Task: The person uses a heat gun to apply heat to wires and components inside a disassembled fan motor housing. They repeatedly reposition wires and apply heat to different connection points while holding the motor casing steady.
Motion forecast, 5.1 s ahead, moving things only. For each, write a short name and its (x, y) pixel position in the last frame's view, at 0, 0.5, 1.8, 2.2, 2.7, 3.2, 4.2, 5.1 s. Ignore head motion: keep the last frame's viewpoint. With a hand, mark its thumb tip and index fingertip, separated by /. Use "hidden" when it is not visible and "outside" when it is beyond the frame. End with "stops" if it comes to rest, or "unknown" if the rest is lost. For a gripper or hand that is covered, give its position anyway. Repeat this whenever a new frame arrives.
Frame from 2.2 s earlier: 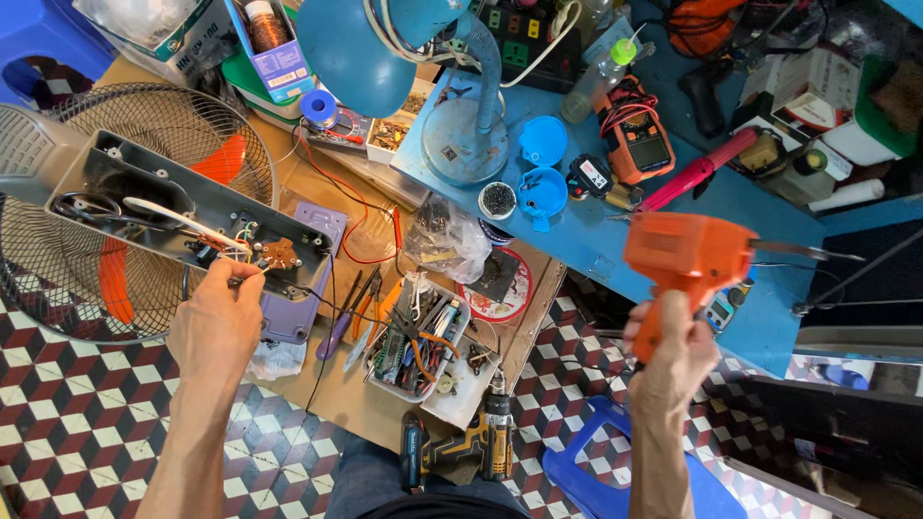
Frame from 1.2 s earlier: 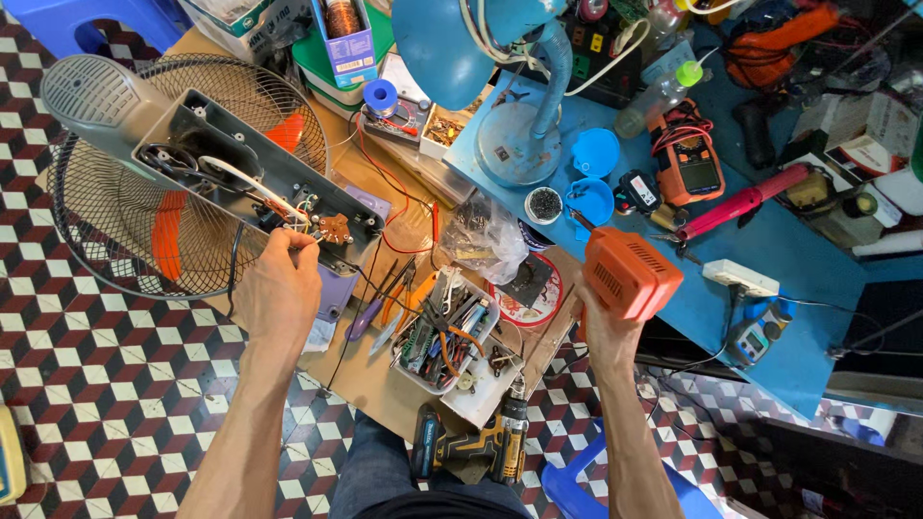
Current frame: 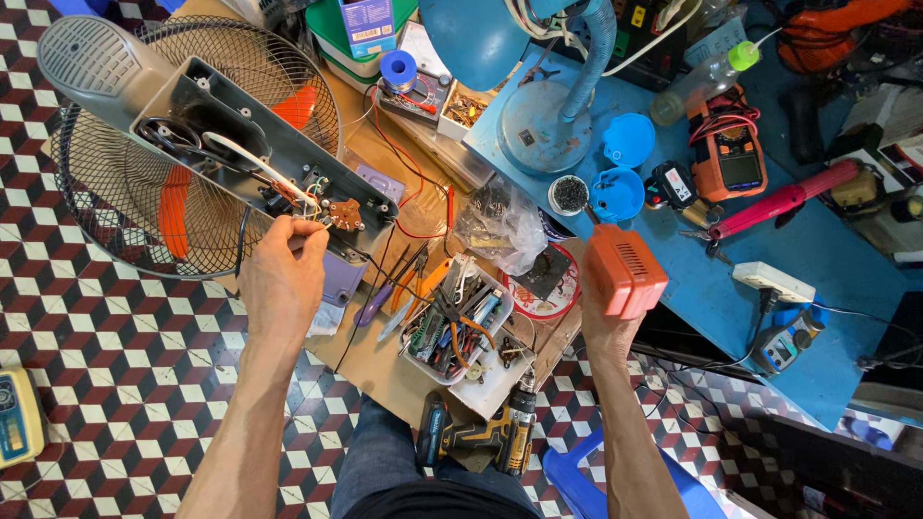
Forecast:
orange soldering gun: (625, 272) (620, 265) (448, 280) (443, 277) stops
right hand: (583, 269)/(610, 254) (582, 270)/(615, 250) (409, 308)/(419, 281) (402, 303)/(411, 276) (403, 300)/(414, 269) (401, 302)/(415, 268) (404, 300)/(411, 285) (402, 303)/(413, 276)

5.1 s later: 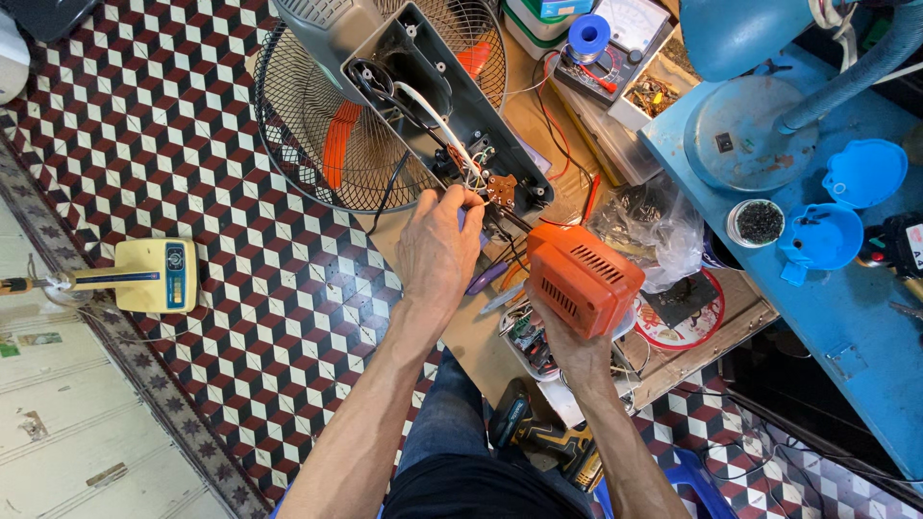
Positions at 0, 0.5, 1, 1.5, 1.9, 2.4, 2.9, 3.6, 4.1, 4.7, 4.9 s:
orange soldering gun: (583, 278) (582, 277) (582, 276) (583, 277) (583, 277) (614, 306) (632, 337) (852, 417) (900, 342) (903, 371) (903, 371)
thin black wire: hidden hidden hidden hidden hidden (516, 260) (516, 260) (516, 260) (516, 260) (519, 280) (514, 280)
left hand: (482, 209)/(473, 203) (482, 211)/(473, 205) (483, 210)/(473, 203) (482, 210)/(473, 204) (481, 208)/(473, 203) (481, 206)/(473, 202) (471, 198)/(468, 193) (463, 237)/(463, 218) (440, 232)/(443, 208) (472, 220)/(472, 217) (470, 220)/(470, 216)
right hand: (530, 296)/(547, 271) (529, 296)/(544, 271) (529, 295)/(549, 267) (529, 294)/(545, 269) (532, 293)/(543, 276) (549, 309)/(554, 307) (562, 333)/(568, 321) (811, 415)/(881, 436) (848, 367)/outside (495, 286)/(493, 279) (497, 278)/(492, 270)

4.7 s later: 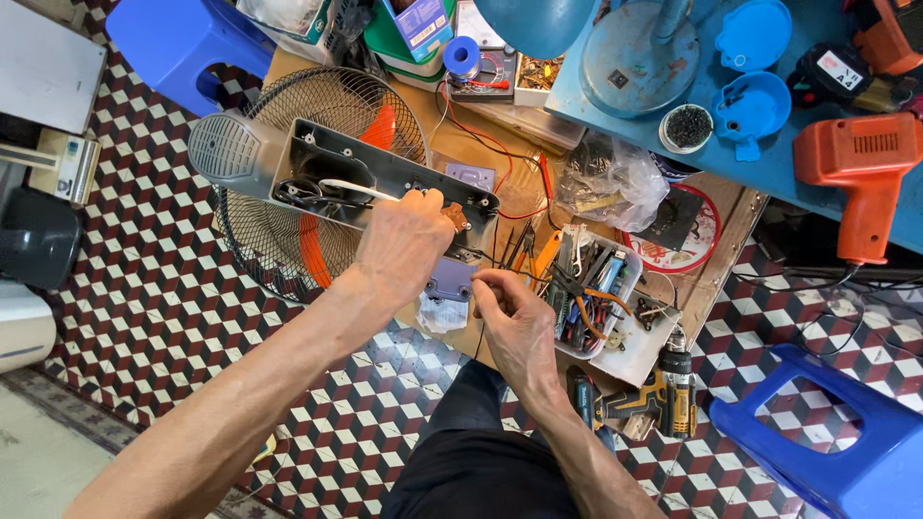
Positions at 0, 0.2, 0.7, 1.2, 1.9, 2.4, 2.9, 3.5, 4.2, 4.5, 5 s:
short yellow wire: hidden hidden hidden (445, 224) (448, 223) (455, 224) (462, 234) stops
thin black wire: (508, 270) (504, 271) (506, 275) (534, 284) (536, 282) (544, 285) (485, 244) stops
left hand: (431, 242)/(430, 240) (429, 243)/(428, 240) (436, 248)/(431, 241) (442, 230)/(438, 218) (439, 235)/(440, 219) (447, 245)/(452, 223) (454, 246)/(451, 232) stops
right hand: (477, 286)/(474, 281) (477, 278)/(470, 274) (470, 286)/(462, 283) (466, 244)/(453, 234) (460, 235)/(453, 232) (468, 236)/(461, 230) (491, 243)/(482, 239) (476, 249)/(474, 229) (477, 248)/(483, 227) stops

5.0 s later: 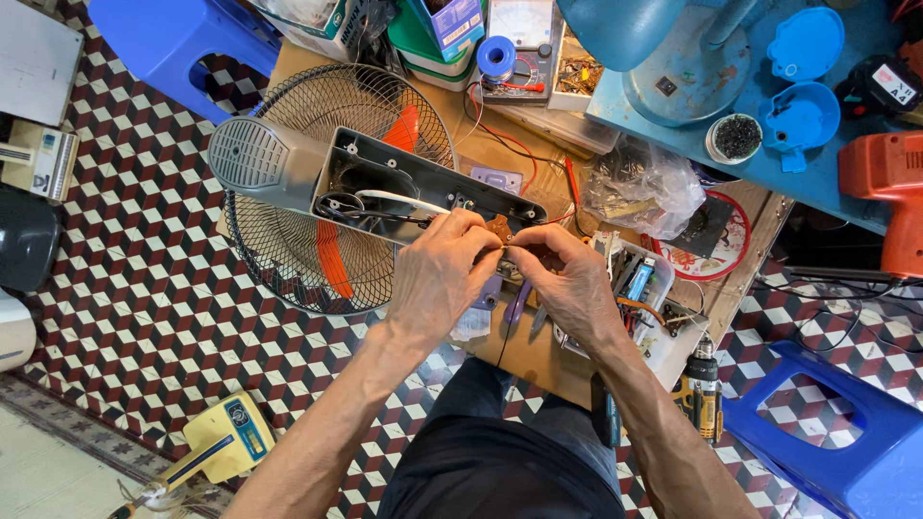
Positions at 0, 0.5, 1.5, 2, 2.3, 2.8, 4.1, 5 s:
short yellow wire: (502, 247) (473, 242) (452, 221) stops
thin black wire: (509, 248) (518, 265) (476, 228) stops
left hand: (498, 255)/(491, 243) (489, 266)/(485, 257) (461, 234)/(455, 238) (468, 238)/(460, 236) stops
right hand: (515, 255)/(516, 241) (540, 256)/(536, 249) (482, 224)/(487, 218) (482, 229)/(488, 218) (481, 227)/(488, 219) (477, 222)/(490, 218) (469, 222)/(488, 219) (481, 220)/(489, 216)

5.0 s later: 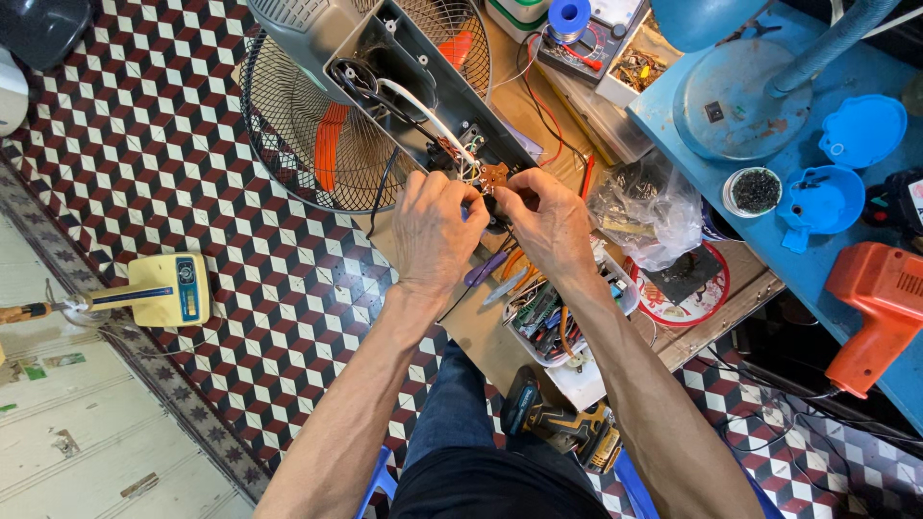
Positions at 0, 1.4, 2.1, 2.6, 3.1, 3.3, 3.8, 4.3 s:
orange soldering gun: (880, 296) (880, 296) (904, 294) (848, 354) (595, 276) stops
thin black wire: (490, 196) (521, 259) (528, 251) (524, 249) (516, 239) stops
right hand: (500, 190)/(509, 190) outside (852, 331)/outside (751, 342)/(758, 327) (543, 294)/(551, 284) stops

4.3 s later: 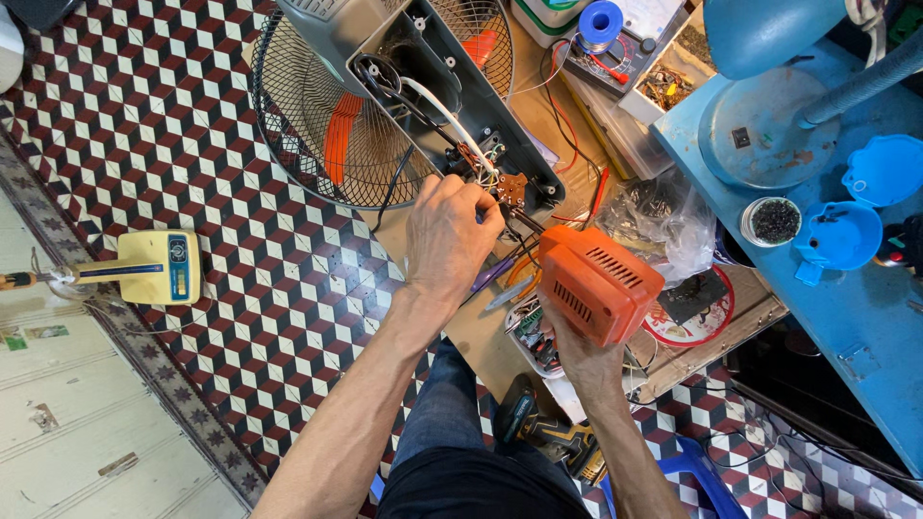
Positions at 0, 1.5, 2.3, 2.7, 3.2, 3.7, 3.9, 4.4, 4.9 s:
orange soldering gun: (598, 283) (596, 283) (592, 282) (598, 284) (597, 283) (594, 281) (593, 281) (610, 290) (628, 305)
right hand: (543, 300)/(552, 286) (542, 301)/(553, 282) (538, 303)/(553, 282) (541, 302)/(555, 283) (540, 303)/(555, 284) (539, 303)/(551, 287) (539, 303)/(554, 287) (547, 304)/(553, 298) (561, 314)/(565, 311)

